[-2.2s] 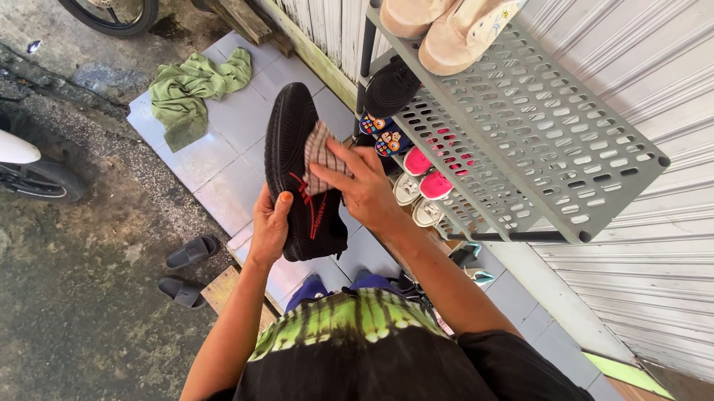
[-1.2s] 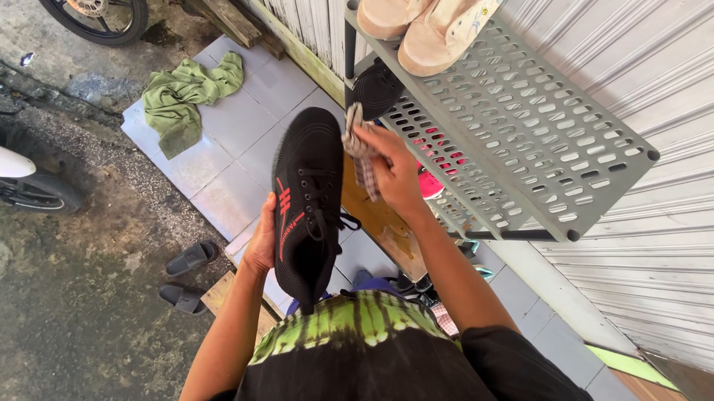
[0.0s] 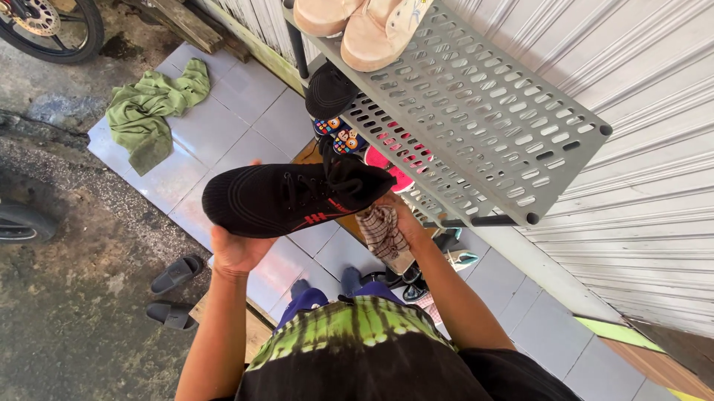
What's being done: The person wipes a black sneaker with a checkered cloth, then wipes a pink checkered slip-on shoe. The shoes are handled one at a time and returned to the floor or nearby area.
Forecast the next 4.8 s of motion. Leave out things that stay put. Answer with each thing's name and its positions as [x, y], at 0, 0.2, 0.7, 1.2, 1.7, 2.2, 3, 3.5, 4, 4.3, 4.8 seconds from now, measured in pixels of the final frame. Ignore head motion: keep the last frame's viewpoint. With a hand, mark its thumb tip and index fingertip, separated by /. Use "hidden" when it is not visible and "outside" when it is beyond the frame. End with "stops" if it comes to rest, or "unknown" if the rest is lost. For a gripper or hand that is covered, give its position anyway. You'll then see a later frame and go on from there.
black sneaker with red markings: [295, 197] [307, 194] [350, 159] [361, 126] [366, 109] stops
beige checkered cloth: [382, 231] [386, 225] [387, 197] [384, 181] [390, 180] [376, 196] [528, 160] [517, 175] stops
left hand: [210, 231]/[256, 160] [229, 209]/[252, 163] [327, 186]/[314, 164] [348, 143]/[339, 144] [361, 140]/[326, 135] [358, 197]/[351, 180] [474, 221]/[483, 181] [417, 264]/[427, 251] [430, 300]/[431, 293] [416, 309]/[415, 303] [431, 279]/[427, 266]
right hand: [372, 203]/[368, 193] [387, 196]/[377, 189] [385, 175]/[377, 168] [390, 140]/[387, 132] [411, 131]/[398, 146] [379, 193]/[389, 173] [525, 227]/[530, 188] [516, 276]/[519, 259] [483, 312]/[476, 302] [464, 313]/[459, 304] [457, 273]/[449, 264]

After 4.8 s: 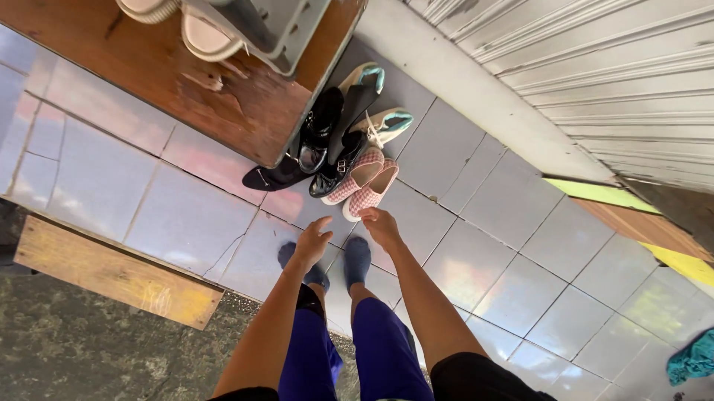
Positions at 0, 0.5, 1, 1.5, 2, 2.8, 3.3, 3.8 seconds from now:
beige checkered cloth: [338, 56] [338, 56] [338, 56] [338, 56] [338, 56] outside [259, 90] [337, 51]
pink checkered slip-on shoe: [354, 177] [358, 143] [345, 161] [327, 198] [313, 212] [230, 102] [249, 59] [281, 55]
left hand: [332, 234]/[331, 219] [333, 187]/[336, 170] [309, 184]/[299, 166] [284, 231]/[310, 228] [244, 231]/[293, 222] [204, 189]/[231, 133] [240, 166]/[221, 79] [271, 182]/[242, 50]
right hand: [365, 223]/[358, 213] [357, 178]/[345, 169] [348, 178]/[341, 165] [337, 219]/[332, 208] [319, 231]/[316, 223] [378, 35]/outside [305, 197]/[245, 119] [353, 79]/[308, 65]

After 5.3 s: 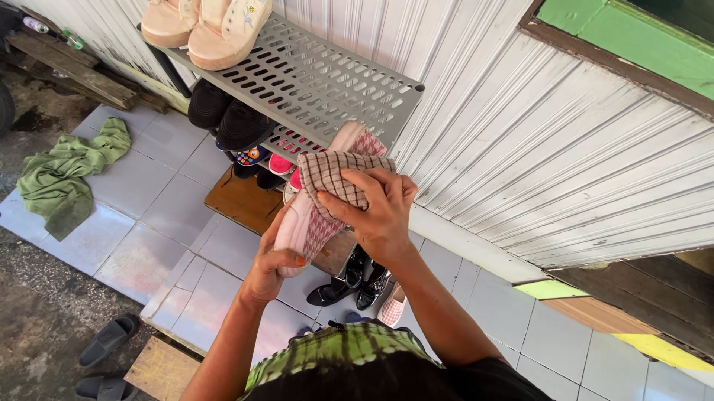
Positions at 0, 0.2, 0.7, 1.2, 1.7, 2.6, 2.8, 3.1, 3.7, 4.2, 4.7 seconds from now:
beige checkered cloth: [338, 180] [374, 151] [388, 161] [332, 196] [311, 222] [367, 188] [370, 174] [368, 157] [366, 160] [361, 180] [289, 151]
pink checkered slip-on shoe: [327, 200] [326, 212] [327, 204] [323, 209] [332, 236] [311, 208] [307, 201] [299, 196] [314, 186] [304, 185] [234, 208]
left hand: [302, 265]/[305, 196] [301, 273]/[311, 201] [293, 268]/[304, 210] [322, 247]/[307, 190] [322, 248]/[313, 221] [288, 236]/[274, 200] [271, 235]/[250, 200] [256, 237]/[232, 201] [257, 213]/[261, 210] [255, 229]/[260, 209] [217, 270]/[213, 212]
right hand: [348, 201]/[318, 197] [390, 164]/[361, 159] [361, 183]/[388, 143] [340, 196]/[339, 188] [342, 212]/[310, 216] [387, 184]/[359, 181] [396, 182]/[366, 169] [383, 169]/[359, 162] [383, 168]/[359, 162] [375, 199]/[360, 172] [307, 179]/[282, 150]

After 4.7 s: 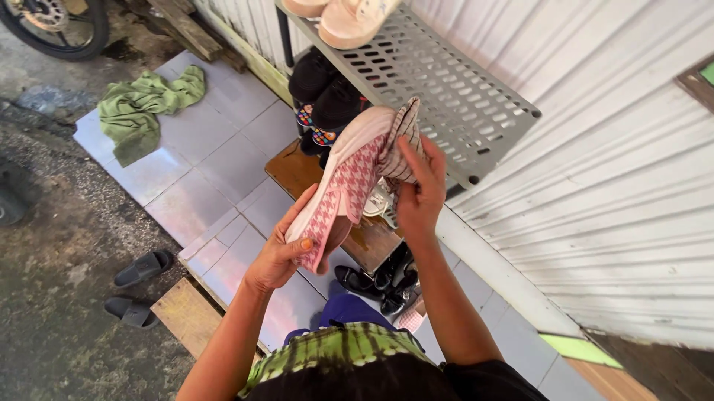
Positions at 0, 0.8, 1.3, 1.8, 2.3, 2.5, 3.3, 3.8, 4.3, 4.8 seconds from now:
beige checkered cloth: [402, 143] [312, 135] [279, 104] [258, 73] [307, 41] [315, 101] [329, 123] [363, 82] [346, 86] [307, 93]
pink checkered slip-on shoe: [340, 187] [295, 134] [277, 116] [249, 118] [259, 118] [262, 113] [281, 99] [292, 107] [281, 104] [269, 109]
left hand: [317, 244]/[315, 184] [297, 184]/[271, 146] [271, 165]/[253, 127] [246, 161]/[229, 121] [227, 157]/[228, 121] [223, 148]/[233, 120] [244, 130]/[254, 114] [279, 104]/[284, 104] [270, 104]/[278, 104] [252, 114]/[260, 113]
right hand: [411, 174]/[405, 141] [328, 160]/[295, 162] [286, 137]/[255, 132] [272, 101]/[241, 95] [335, 74]/[301, 41] [315, 91]/[320, 58] [314, 93]/[334, 87] [360, 101]/[378, 65] [363, 102]/[339, 84] [326, 105]/[300, 94]

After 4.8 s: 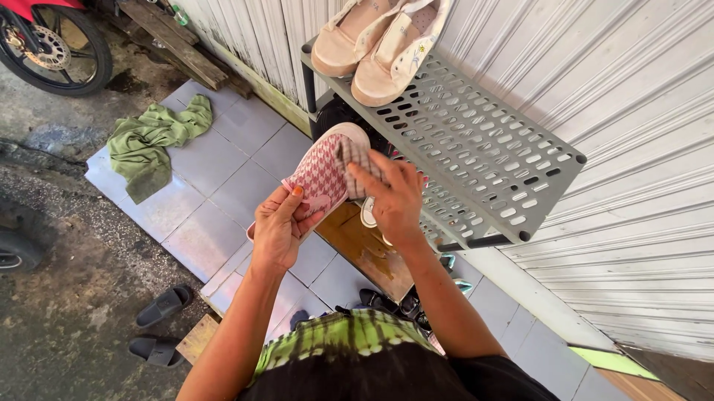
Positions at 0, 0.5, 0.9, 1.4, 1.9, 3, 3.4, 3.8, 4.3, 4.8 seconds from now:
beige checkered cloth: [359, 167] [362, 166] [336, 190] [351, 182] [351, 179] [341, 198] [350, 201] [349, 202] [360, 195] [361, 195]
pink checkered slip-on shoe: [316, 182] [305, 191] [298, 201] [301, 197] [302, 205] [305, 217] [310, 223] [309, 230] [317, 222] [318, 216]
left hand: [300, 188]/[306, 185] [299, 196]/[304, 192] [302, 197]/[299, 208] [309, 204]/[296, 215] [317, 214]/[302, 221] [317, 232]/[310, 236] [311, 229]/[305, 234] [312, 206]/[307, 219] [306, 204]/[305, 214] [303, 200]/[303, 208]
right hand: [380, 178]/[352, 169] [380, 177]/[358, 170] [366, 199]/[329, 195] [375, 192]/[342, 188] [374, 190]/[342, 187] [367, 197]/[333, 198] [377, 201]/[346, 201] [363, 213]/[325, 211] [360, 211]/[332, 214] [351, 215]/[331, 215]

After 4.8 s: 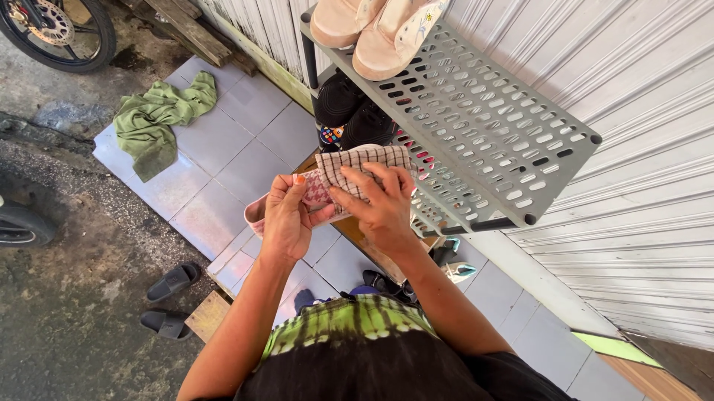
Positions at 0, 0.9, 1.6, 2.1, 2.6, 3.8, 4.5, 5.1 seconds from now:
beige checkered cloth: [359, 172] [372, 159] [391, 171] [418, 153] [427, 137] [355, 133] [353, 185] [370, 160]
pink checkered slip-on shoe: [316, 193] [315, 191] [327, 187] [349, 181] [360, 180] [322, 158] [320, 151] [320, 152]
left hand: [300, 176]/[301, 185] [291, 179]/[291, 188] [300, 181]/[298, 188] [305, 188]/[302, 186] [322, 193]/[335, 177] [326, 198]/[316, 179] [306, 193]/[293, 163] [311, 194]/[299, 169]
right hand: [349, 191]/[329, 192] [376, 177]/[357, 167] [368, 173]/[395, 142] [391, 165]/[418, 133] [397, 149]/[424, 125] [351, 156]/[358, 119] [362, 186]/[336, 182] [383, 167]/[357, 155]

